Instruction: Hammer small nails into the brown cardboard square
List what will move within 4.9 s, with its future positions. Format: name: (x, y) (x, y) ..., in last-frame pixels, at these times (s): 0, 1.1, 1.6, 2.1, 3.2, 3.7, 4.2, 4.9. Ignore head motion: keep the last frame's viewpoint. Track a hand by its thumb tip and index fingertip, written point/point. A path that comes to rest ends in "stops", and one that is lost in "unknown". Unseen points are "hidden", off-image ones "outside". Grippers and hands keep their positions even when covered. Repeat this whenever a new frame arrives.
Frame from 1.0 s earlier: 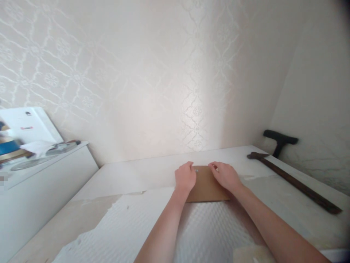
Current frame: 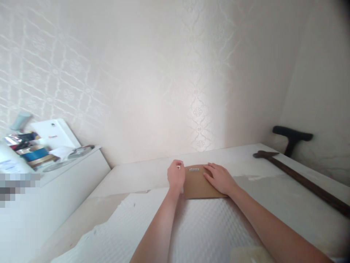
small silver nail: (179, 167) (138, 164) (140, 165) (140, 165) hidden hidden hidden hidden
small silver nail: (190, 170) (190, 170) (190, 170) (191, 168) (141, 165) (151, 164) (151, 164) (141, 165)
left hand: (181, 165)/(183, 164) (140, 165)/(139, 163) (190, 170)/(191, 168) (190, 168)/(190, 169) (141, 166)/(141, 166) (145, 163)/(145, 164) (152, 165)/(152, 167) (167, 163)/(168, 160)

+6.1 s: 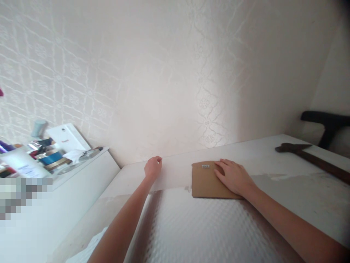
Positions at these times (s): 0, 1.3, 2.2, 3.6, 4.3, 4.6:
small silver nail: (159, 161) (149, 164) hidden hidden hidden hidden
small silver nail: (203, 167) (204, 166) (153, 163) (149, 165) hidden hidden
small silver nail: hidden hidden (205, 166) (206, 166) (152, 162) (143, 167)
left hand: (160, 161)/(162, 160) (201, 167)/(203, 166) (155, 162)/(154, 165) (203, 166)/(204, 166) (155, 163)/(156, 163) (143, 168)/(144, 168)

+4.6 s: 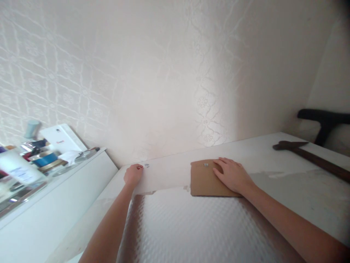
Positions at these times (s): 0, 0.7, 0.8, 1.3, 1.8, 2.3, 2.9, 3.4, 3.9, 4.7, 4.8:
small silver nail: (205, 164) (205, 164) (205, 164) (197, 160) (144, 165) (145, 165) (146, 166) hidden hidden hidden hidden
small silver nail: (207, 164) (207, 164) (207, 164) (207, 164) (207, 164) (207, 164) (206, 162) (152, 159) (149, 163) hidden hidden
left hand: (142, 169)/(142, 168) (182, 157)/(183, 157) (196, 161)/(196, 160) (197, 161)/(198, 162) (143, 166)/(145, 164) (152, 161)/(155, 159) (205, 162)/(206, 162) (154, 161)/(156, 159) (149, 164)/(149, 162) (248, 205)/(239, 189) (243, 204)/(236, 190)
right hand: (215, 168)/(214, 162) (215, 168)/(214, 162) (215, 168)/(215, 162) (215, 167)/(215, 162) (215, 168)/(214, 162) (215, 168)/(214, 162) (215, 168)/(215, 162) (215, 167)/(214, 162) (216, 167)/(215, 162) (271, 173)/(262, 162) (280, 174)/(271, 162)

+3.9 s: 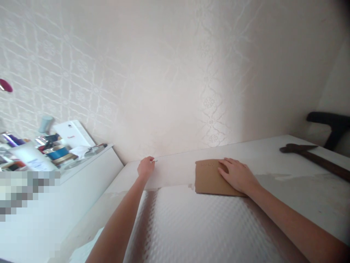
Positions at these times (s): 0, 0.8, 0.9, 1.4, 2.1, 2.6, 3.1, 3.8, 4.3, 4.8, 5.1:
brown cardboard square: (216, 178) (214, 180) (211, 180) (109, 199) (109, 196) stops
wooden-handled hammer: (324, 163) (324, 163) (324, 163) (269, 166) (192, 170) (132, 181) (129, 182) (124, 185) stops
left hand: (153, 162)/(154, 160) (252, 205)/(243, 190) (248, 204)/(240, 190) (127, 203)/(134, 194) (122, 203)/(129, 191) (124, 203)/(128, 192) (121, 201)/(127, 192) (134, 192)/(137, 183) (201, 170)/(201, 163) stops
right hand: (220, 167)/(220, 162) (277, 175)/(268, 164) (286, 176)/(277, 164) unknown

